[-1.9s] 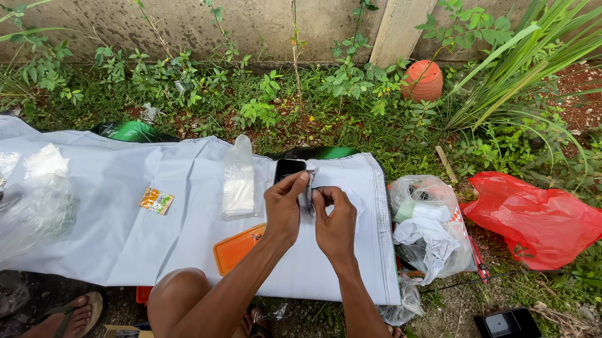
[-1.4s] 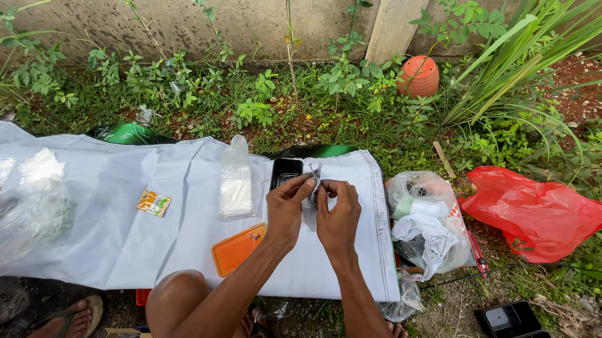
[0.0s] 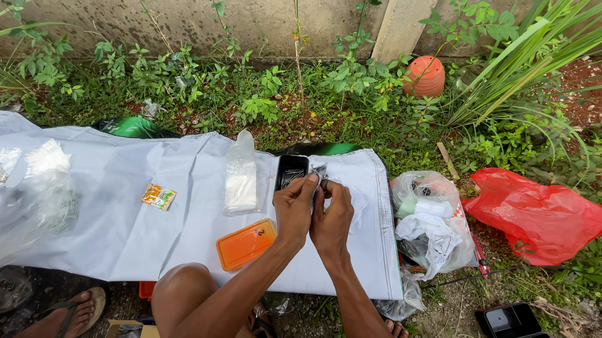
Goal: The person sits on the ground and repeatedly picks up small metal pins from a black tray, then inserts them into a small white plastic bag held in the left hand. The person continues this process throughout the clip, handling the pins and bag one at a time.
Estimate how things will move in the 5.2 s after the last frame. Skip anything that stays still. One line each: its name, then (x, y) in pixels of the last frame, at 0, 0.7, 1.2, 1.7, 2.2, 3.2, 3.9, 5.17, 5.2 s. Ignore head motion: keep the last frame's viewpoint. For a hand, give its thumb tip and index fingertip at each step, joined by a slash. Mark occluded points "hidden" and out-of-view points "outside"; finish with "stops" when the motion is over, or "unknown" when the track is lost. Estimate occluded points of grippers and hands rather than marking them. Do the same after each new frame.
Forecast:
right hand: (321, 187)/(319, 191) (327, 184)/(321, 190) (325, 188)/(314, 198) (327, 185)/(317, 197) (324, 187)/(315, 198) (317, 189)/(316, 193) (320, 187)/(309, 199) (326, 183)/(317, 196) (327, 182)/(318, 195)

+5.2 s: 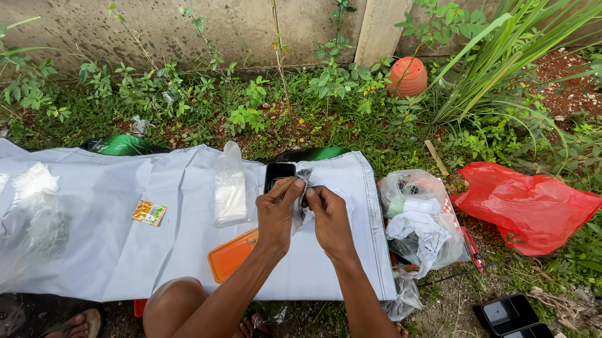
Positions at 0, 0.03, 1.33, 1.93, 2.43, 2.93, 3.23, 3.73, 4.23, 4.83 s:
small stained whitish bag or rag: (301, 194) (302, 194) (300, 201) (299, 201) (298, 192) (301, 191) (301, 194) (301, 193) (300, 192) (318, 204)
left hand: (303, 181)/(302, 175) (305, 182)/(304, 176) (302, 185)/(301, 182) (301, 184)/(300, 182) (301, 185)/(299, 188) (290, 174)/(293, 168) (298, 178)/(302, 173) (291, 173)/(296, 166) (297, 181)/(301, 174) (316, 189)/(322, 187)
right hand: (308, 187)/(301, 201) (309, 187)/(302, 200) (306, 188)/(299, 203) (305, 189)/(297, 202) (302, 193)/(302, 201) (322, 183)/(313, 189) (313, 187)/(305, 198) (323, 180)/(318, 185) (304, 192)/(299, 195) (322, 173)/(319, 175)

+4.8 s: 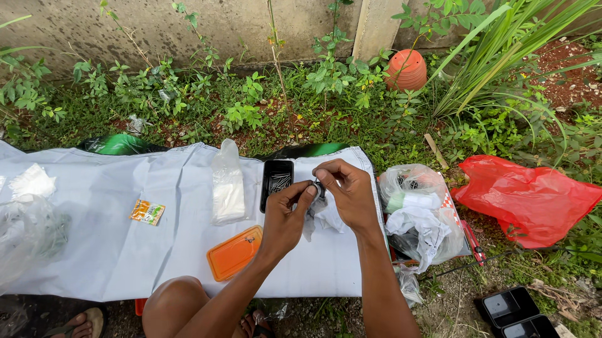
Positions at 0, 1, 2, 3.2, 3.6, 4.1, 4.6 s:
metal nail: (317, 177) (320, 185) hidden (322, 190) (317, 192) stops
left hand: (312, 187)/(319, 185) (311, 190)/(322, 195) (312, 197)/(318, 199) (314, 199)/(319, 200) stops
right hand: (318, 171)/(315, 172) (328, 176)/(320, 184) (323, 181)/(319, 200) (336, 174)/(328, 193) (326, 179)/(322, 204) (330, 178)/(324, 199) (325, 179)/(323, 203)

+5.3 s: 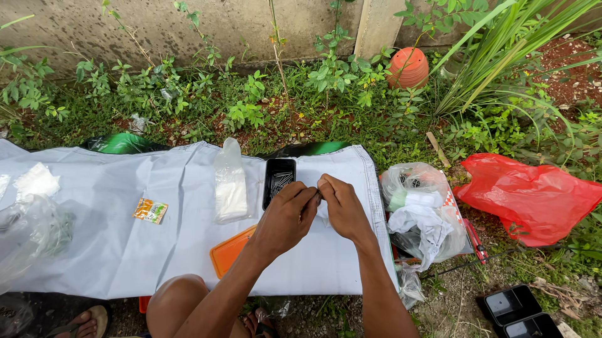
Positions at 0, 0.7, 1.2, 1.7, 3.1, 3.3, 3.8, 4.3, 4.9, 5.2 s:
small stained whitish bag or rag: (320, 205) (318, 208) (319, 209) (298, 204) (323, 210) stops
metal nail: (322, 192) (325, 192) (325, 193) (344, 181) (323, 197) (323, 193) (322, 194) (320, 196) hidden hidden
left hand: (316, 197)/(318, 197) (314, 197)/(320, 201) (316, 198)/(322, 203) (291, 181)/(301, 185) (317, 199)/(322, 208) (317, 198)/(321, 205) (313, 196)/(317, 204) (317, 198)/(321, 212) stops
right hand: (325, 177)/(325, 201) (336, 172)/(334, 199) (332, 175)/(332, 201) (360, 164)/(357, 187) (325, 186)/(331, 207) (333, 183)/(337, 203) (333, 186)/(341, 203) (327, 185)/(334, 209) (324, 189)/(333, 212) (321, 188)/(327, 212)

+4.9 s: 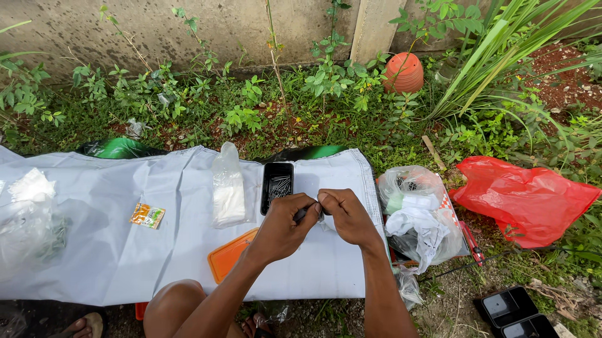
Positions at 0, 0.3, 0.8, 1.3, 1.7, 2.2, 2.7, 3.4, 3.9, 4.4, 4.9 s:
small stained whitish bag or rag: (319, 214) (317, 215) (312, 207) (314, 214) (318, 213) (305, 206) (316, 233) (317, 221) (317, 212) (313, 208) (317, 214)
metal nail: hidden hidden hidden hidden (331, 194) (334, 182) hidden hidden hidden hidden hidden
thin silver pin: hidden hidden hidden hidden hidden hidden hidden hidden hidden (411, 176) (325, 193)
left hand: (314, 205)/(319, 219) (312, 202)/(317, 218) (304, 191)/(315, 203) (314, 200)/(324, 210) (317, 205)/(324, 215) (301, 196)/(311, 206) (310, 219)/(316, 221) (322, 218)/(315, 212) (310, 201)/(314, 200) (306, 193)/(310, 187) (315, 198)/(322, 197)
right hand: (323, 192)/(331, 215) (320, 191)/(326, 215) (330, 184)/(338, 206) (327, 189)/(331, 211) (341, 185)/(345, 203) (349, 176)/(350, 192) (287, 184)/(290, 196) (402, 186)/(400, 182) (400, 186)/(401, 177) (422, 169)/(426, 168) (320, 199)/(322, 193)

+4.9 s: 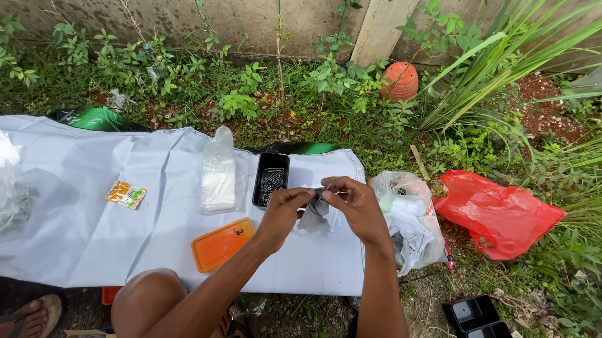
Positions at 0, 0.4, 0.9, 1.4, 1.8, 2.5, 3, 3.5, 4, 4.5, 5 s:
small stained whitish bag or rag: (315, 208) (312, 208) (304, 200) (305, 198) (302, 197) (305, 205) (305, 202) (301, 204) (305, 208) (304, 204) (306, 201)
thin silver pin: (326, 188) (318, 184) (302, 177) (301, 178) (325, 188) (315, 190) (310, 192) (308, 192) (319, 182) (312, 188) (314, 188)
left hand: (314, 193)/(320, 192) (315, 196)/(320, 192) (312, 186)/(312, 181) (307, 186)/(309, 182) (302, 180)/(308, 178) (312, 192)/(315, 197) (307, 188)/(310, 204) (304, 186)/(305, 203) (313, 186)/(317, 189) (306, 189)/(315, 195) (306, 188)/(315, 200)
right hand: (321, 193)/(323, 188) (316, 188)/(313, 179) (308, 194)/(313, 185) (309, 190)/(314, 184) (341, 179)/(334, 178) (321, 190)/(315, 189) (313, 191)/(310, 188) (313, 181)/(312, 181) (329, 174)/(325, 173) (315, 181)/(312, 181) (318, 179)/(316, 181)

